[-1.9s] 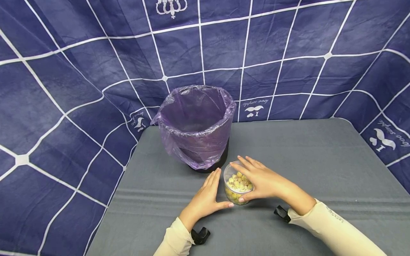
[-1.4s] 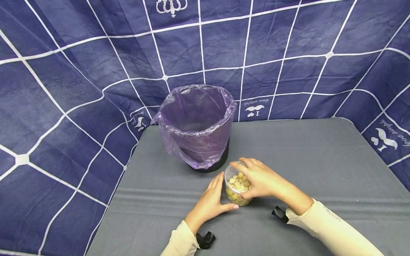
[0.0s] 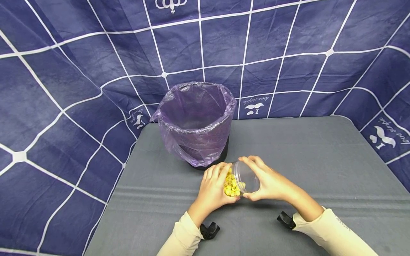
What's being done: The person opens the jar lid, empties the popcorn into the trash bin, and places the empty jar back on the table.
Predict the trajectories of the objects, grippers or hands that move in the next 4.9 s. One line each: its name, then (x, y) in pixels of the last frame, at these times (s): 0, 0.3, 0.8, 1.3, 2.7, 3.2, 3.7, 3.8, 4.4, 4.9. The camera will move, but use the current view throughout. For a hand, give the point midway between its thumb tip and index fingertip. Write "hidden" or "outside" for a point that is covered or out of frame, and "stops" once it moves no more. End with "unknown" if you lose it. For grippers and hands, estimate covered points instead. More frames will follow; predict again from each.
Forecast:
clear round jar lid: (247, 176) (247, 176) (246, 180) (247, 177) (246, 179) (248, 177) (249, 181) (250, 182) (272, 160) (281, 163)
right hand: (240, 179) (241, 179) (240, 186) (238, 176) (239, 183) (240, 173) (242, 186) (243, 188) (266, 162) (275, 161)

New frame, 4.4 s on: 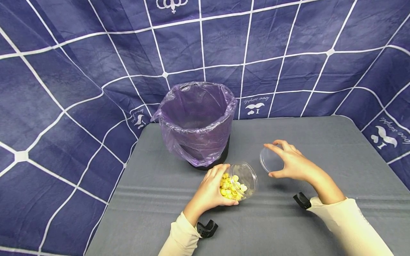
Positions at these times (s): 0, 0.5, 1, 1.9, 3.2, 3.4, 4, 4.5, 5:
clear plastic jar: (238, 183) (238, 182) (238, 182) (239, 183) (224, 168) (213, 152) (189, 97) (186, 81) (184, 83)
clear round jar lid: (273, 160) (282, 162) (283, 167) stops
yellow popcorn: (233, 187) (232, 187) (232, 187) (233, 188) (219, 173) (211, 159) (186, 110) (182, 93) (182, 92)
right hand: (267, 162) (276, 160) (277, 165) (248, 108) (231, 101) stops

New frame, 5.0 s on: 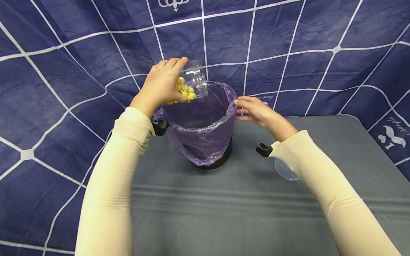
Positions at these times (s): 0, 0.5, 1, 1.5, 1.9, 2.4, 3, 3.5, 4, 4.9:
clear plastic jar: (186, 82) (184, 86) (184, 77) (184, 78) (190, 82) (190, 75) (191, 74) (209, 87) (230, 112) (244, 166)
yellow popcorn: (183, 91) (190, 93) (201, 104) hidden hidden hidden hidden hidden hidden hidden
left hand: (185, 79) (184, 84) (188, 77) (198, 77) (192, 79) (185, 76) (184, 69) (200, 83) (221, 116) (235, 171)

